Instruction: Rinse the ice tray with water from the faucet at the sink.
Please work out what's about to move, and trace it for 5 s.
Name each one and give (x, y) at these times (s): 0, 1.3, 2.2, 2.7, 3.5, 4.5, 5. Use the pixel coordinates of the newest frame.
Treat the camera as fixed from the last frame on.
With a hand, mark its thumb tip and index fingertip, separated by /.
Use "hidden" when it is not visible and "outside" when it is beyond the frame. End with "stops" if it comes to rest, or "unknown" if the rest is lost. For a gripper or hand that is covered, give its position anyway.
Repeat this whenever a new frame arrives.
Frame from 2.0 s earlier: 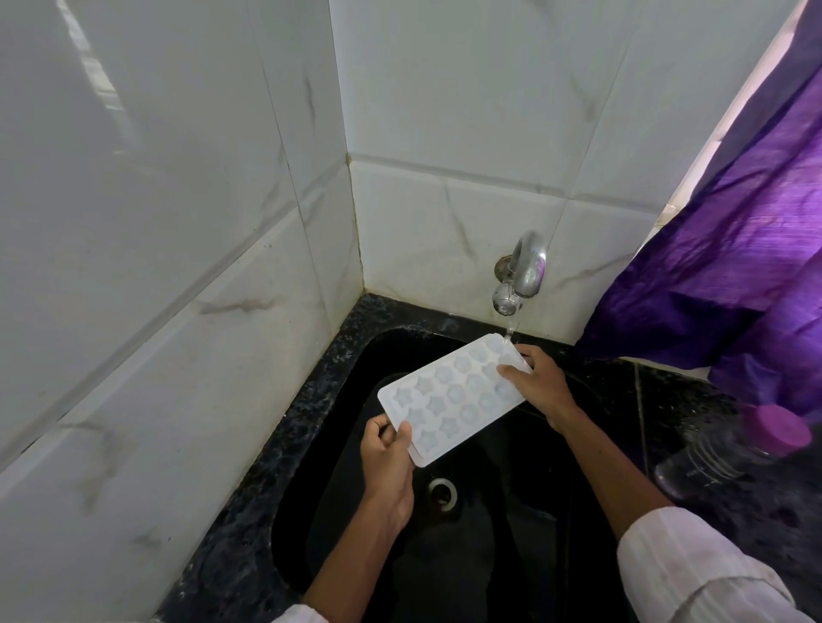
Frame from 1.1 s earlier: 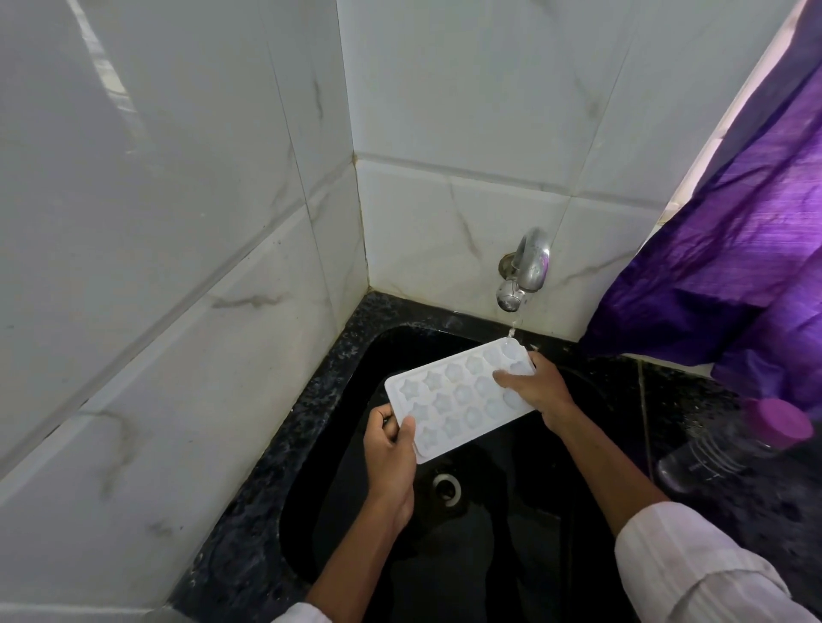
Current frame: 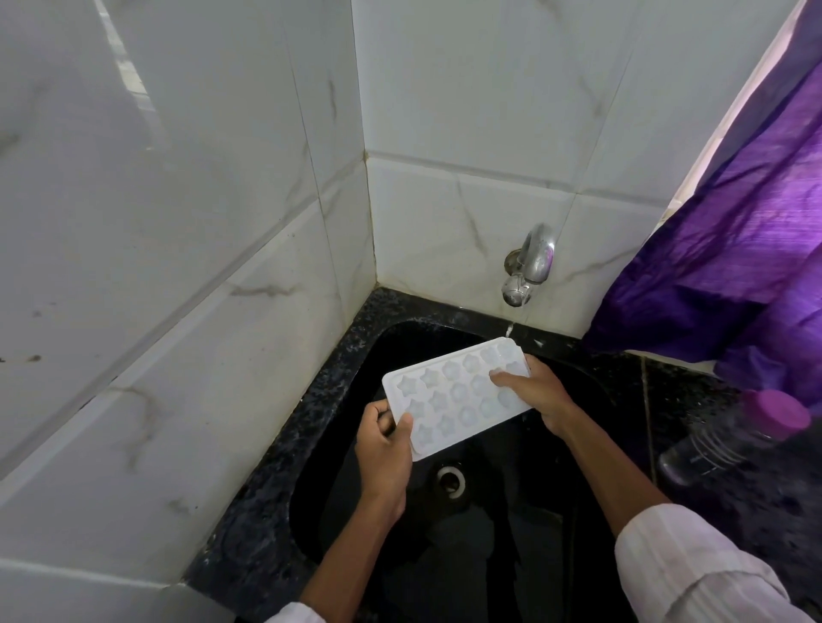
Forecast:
white plastic ice tray: (457, 397) (463, 382) (468, 387) (465, 386) (457, 383) (481, 396) (492, 401)
left hand: (406, 414)/(402, 406) (424, 415)/(420, 414) (428, 418)/(420, 421) (424, 418)/(417, 422) (420, 413)/(413, 415) (426, 411)/(426, 410) (437, 414)/(437, 413)
right hand: (490, 374)/(497, 362) (522, 353)/(517, 349) (506, 371)/(514, 353) (502, 370)/(513, 351) (489, 374)/(502, 372) (539, 350)/(552, 347) (496, 368)/(540, 350)

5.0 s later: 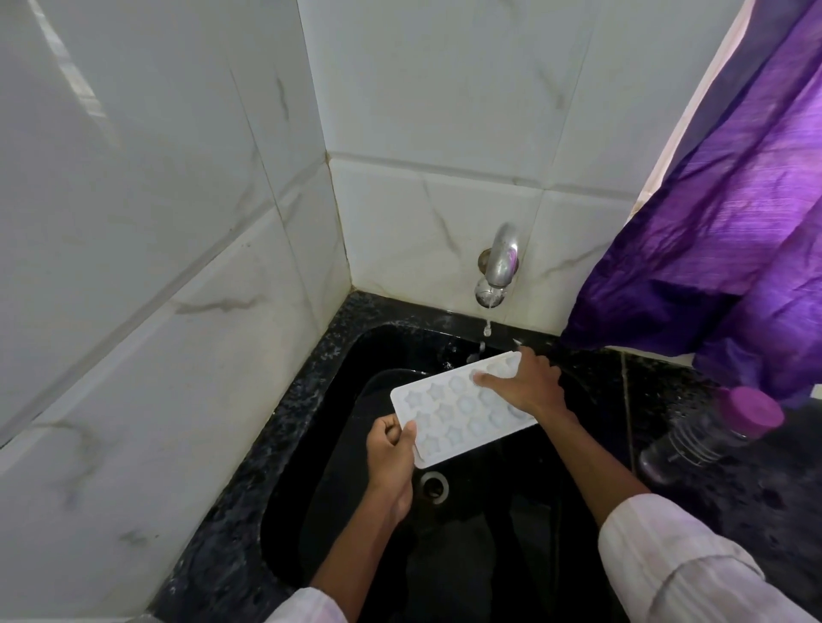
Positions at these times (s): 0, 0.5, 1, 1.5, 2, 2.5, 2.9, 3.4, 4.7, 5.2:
white plastic ice tray: (467, 407) (475, 407) (468, 405) (462, 407) (461, 412) (402, 410) (396, 407) (450, 378) (460, 385) (456, 388)
left hand: (411, 424)/(411, 423) (416, 422)/(416, 422) (410, 416)/(409, 416) (401, 413)/(401, 411) (402, 417)/(401, 418) (377, 448)/(401, 422) (363, 426)/(362, 430) (403, 406)/(400, 405) (413, 413)/(408, 415) (407, 416)/(402, 418)
right hand: (471, 374)/(517, 352) (477, 375)/(519, 354) (475, 374)/(520, 357) (469, 375)/(517, 364) (469, 379)/(517, 371) (470, 411)/(471, 421) (478, 391)/(484, 396) (485, 364)/(518, 372) (467, 366)/(509, 374) (463, 370)/(508, 379)

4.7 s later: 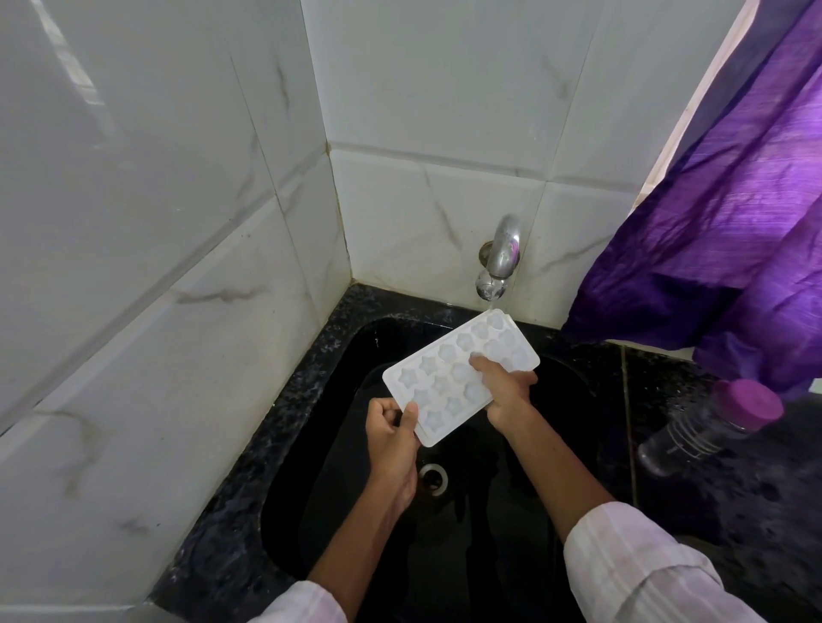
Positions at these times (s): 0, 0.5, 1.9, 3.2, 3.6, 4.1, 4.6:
white plastic ice tray: (460, 376) (456, 380) (452, 387) (447, 384) (419, 400) (413, 364) (450, 363)
left hand: (412, 405)/(407, 407) (407, 407)/(402, 409) (401, 414)/(396, 415) (405, 411)/(398, 414) (404, 447)/(414, 432) (384, 399)/(380, 401) (412, 400)/(409, 400)
right hand: (467, 358)/(509, 366) (463, 361)/(508, 371) (458, 368)/(505, 378) (457, 370)/(473, 367) (461, 396)/(456, 398) (485, 366)/(487, 375) (482, 355)/(482, 350)

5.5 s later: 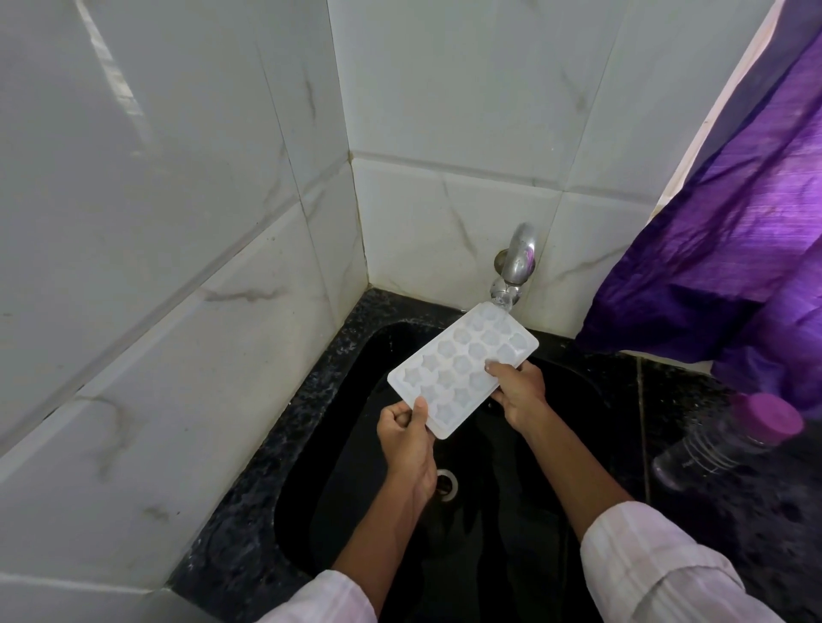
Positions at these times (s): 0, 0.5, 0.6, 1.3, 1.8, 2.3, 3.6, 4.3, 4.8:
white plastic ice tray: (462, 369) (460, 368) (459, 368) (456, 372) (457, 373) (441, 405) (504, 388) (497, 390) (492, 394)
left hand: (422, 401)/(419, 401) (419, 402)/(415, 403) (418, 403)/(413, 402) (415, 404)/(410, 406) (415, 405)/(411, 406) (412, 438)/(423, 411) (457, 412)/(454, 414) (451, 416)/(441, 419) (446, 416)/(436, 422)
right hand: (485, 368)/(492, 358) (483, 367)/(487, 357) (481, 368)/(486, 356) (480, 374)/(483, 359) (478, 376)/(483, 361) (479, 394)/(473, 396) (489, 358)/(567, 390) (481, 360)/(560, 398) (477, 364)/(556, 406)

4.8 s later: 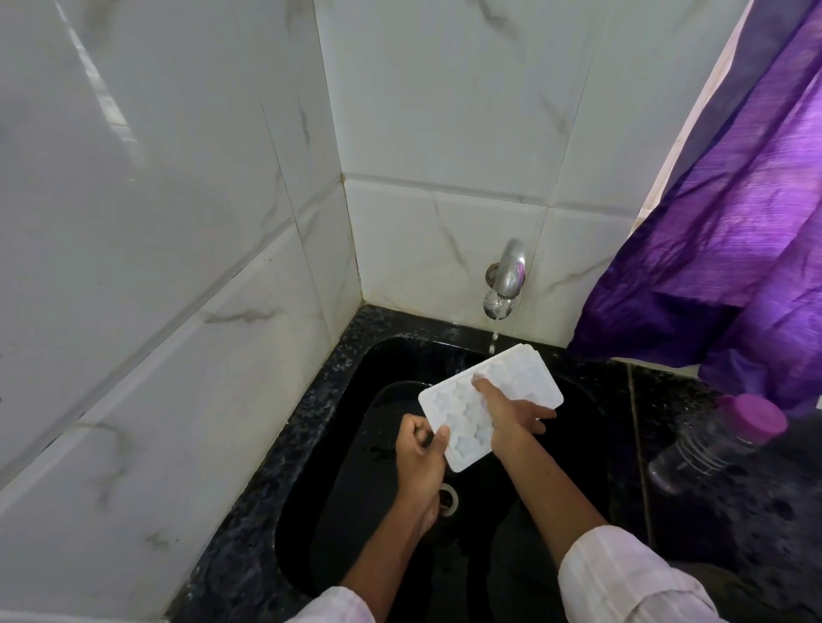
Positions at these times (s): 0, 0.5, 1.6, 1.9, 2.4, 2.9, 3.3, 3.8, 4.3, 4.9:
white plastic ice tray: (489, 405) (491, 409) (519, 429) (526, 420) (512, 388) (495, 385) (495, 380) (488, 382) (488, 387) (451, 392)
left hand: (445, 428)/(435, 435) (450, 435)/(439, 441) (490, 512)/(514, 497) (482, 477)/(495, 474) (455, 402)/(453, 398) (439, 401)/(437, 397) (442, 406)/(439, 401) (438, 405)/(434, 400) (436, 408)/(434, 404) (419, 428)/(415, 429)
right hand: (473, 375)/(552, 415) (475, 381)/(551, 418) (495, 412)/(543, 383) (524, 407)/(567, 386) (514, 394)/(550, 394) (485, 379)/(535, 391) (485, 372)/(539, 383) (479, 373)/(529, 386) (479, 379)/(528, 395) (485, 389)/(484, 397)

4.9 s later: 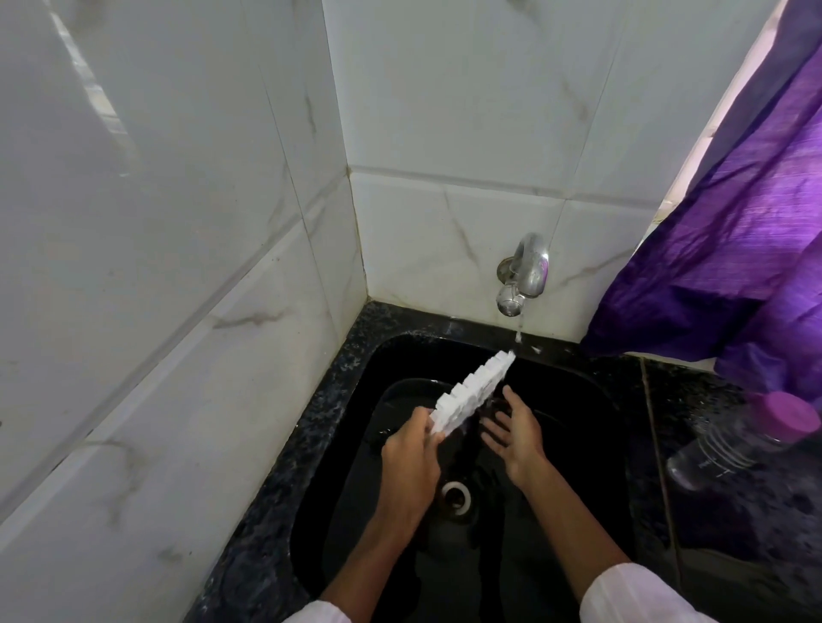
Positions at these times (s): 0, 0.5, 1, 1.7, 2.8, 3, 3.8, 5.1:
white plastic ice tray: (469, 393) (442, 395) (477, 378) (485, 378) (484, 382) (485, 384) (474, 386) (464, 399)
left hand: (436, 431)/(433, 431) (411, 422)/(404, 434) (450, 415)/(446, 417) (453, 414)/(449, 418) (449, 419)/(444, 423) (450, 422)/(445, 425) (441, 422)/(435, 427) (425, 421)/(417, 430)
right hand: (501, 388)/(498, 395) (502, 401)/(504, 404) (517, 373)/(508, 370) (493, 385)/(512, 378) (493, 392)/(506, 381) (496, 396)/(505, 383) (482, 394)/(493, 383) (513, 417)/(523, 417)

